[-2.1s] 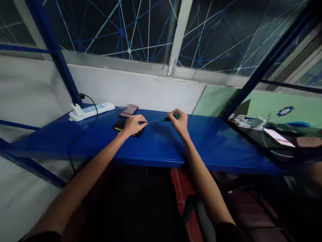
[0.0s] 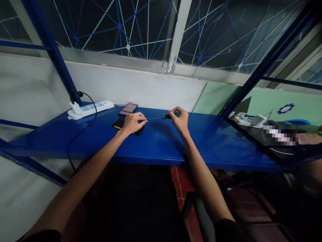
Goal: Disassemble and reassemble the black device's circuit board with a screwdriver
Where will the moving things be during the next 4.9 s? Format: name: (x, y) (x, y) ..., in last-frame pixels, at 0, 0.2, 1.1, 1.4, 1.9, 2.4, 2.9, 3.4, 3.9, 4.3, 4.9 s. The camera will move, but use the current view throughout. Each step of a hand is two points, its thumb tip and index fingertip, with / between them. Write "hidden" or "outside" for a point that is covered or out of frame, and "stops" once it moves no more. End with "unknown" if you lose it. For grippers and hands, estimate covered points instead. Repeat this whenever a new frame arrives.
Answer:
green and black screwdriver: (164, 117) (164, 117) (163, 118) (163, 118) (167, 116) (169, 115) (165, 116) (159, 119) (159, 120) (158, 119) (159, 127)
left hand: (147, 120)/(147, 121) (147, 120)/(147, 122) (148, 121)/(148, 122) (148, 121)/(148, 122) (145, 121)/(145, 118) (144, 126)/(142, 128) (135, 112)/(134, 117) (137, 112)/(135, 118) (137, 112)/(135, 118) (137, 112)/(133, 120) (141, 117)/(136, 123)
right hand: (169, 111)/(171, 115) (169, 111)/(171, 115) (168, 112)/(171, 115) (168, 112)/(171, 115) (172, 110)/(174, 114) (174, 110)/(176, 113) (171, 109)/(174, 113) (163, 113)/(167, 117) (162, 113)/(166, 117) (163, 115)/(166, 114) (162, 126)/(166, 124)

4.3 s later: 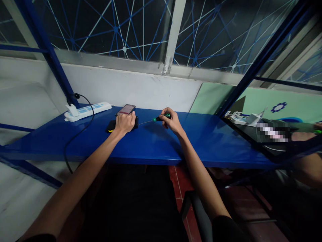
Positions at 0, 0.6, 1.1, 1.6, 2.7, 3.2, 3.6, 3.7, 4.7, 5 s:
green and black screwdriver: (155, 120) (156, 127) (156, 130) stops
left hand: (134, 113)/(131, 121) (138, 118)/(134, 124) (139, 120)/(135, 125) stops
right hand: (159, 115)/(163, 115) (159, 126)/(163, 125) (158, 131)/(162, 128) (159, 127)/(163, 129) (158, 128)/(163, 129) (157, 128)/(162, 128) (159, 124)/(167, 133) (158, 126)/(163, 130) (158, 126)/(166, 133) (157, 130)/(161, 127)

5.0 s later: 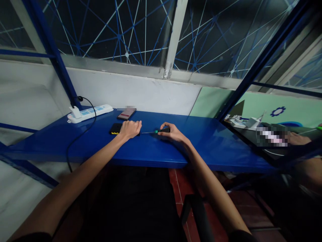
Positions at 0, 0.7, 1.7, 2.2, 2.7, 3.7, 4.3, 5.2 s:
left hand: (141, 123)/(136, 128) (140, 122)/(135, 128) (140, 121)/(135, 128) (143, 123)/(138, 131) (143, 124)/(140, 130) (144, 126)/(140, 132) (144, 128)/(145, 128) (144, 128)/(146, 128)
right hand: (157, 133)/(161, 130) (157, 136)/(160, 132) (157, 131)/(163, 137) (162, 122)/(170, 131) (162, 128)/(169, 134) (159, 133)/(166, 136) (159, 130)/(165, 136) (159, 130)/(165, 136)

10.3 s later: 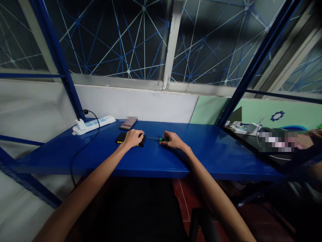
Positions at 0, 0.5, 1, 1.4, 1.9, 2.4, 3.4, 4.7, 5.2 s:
green and black screwdriver: (160, 139) (160, 139) (160, 139) (162, 137) (161, 137) (160, 137) (160, 145) stops
right hand: (161, 143)/(164, 139) (160, 138)/(164, 142) (160, 143)/(164, 140) (161, 140)/(165, 138) (160, 140)/(164, 138) (160, 140)/(165, 139) (160, 147)/(159, 148) (158, 145)/(161, 149) (158, 150)/(163, 148)

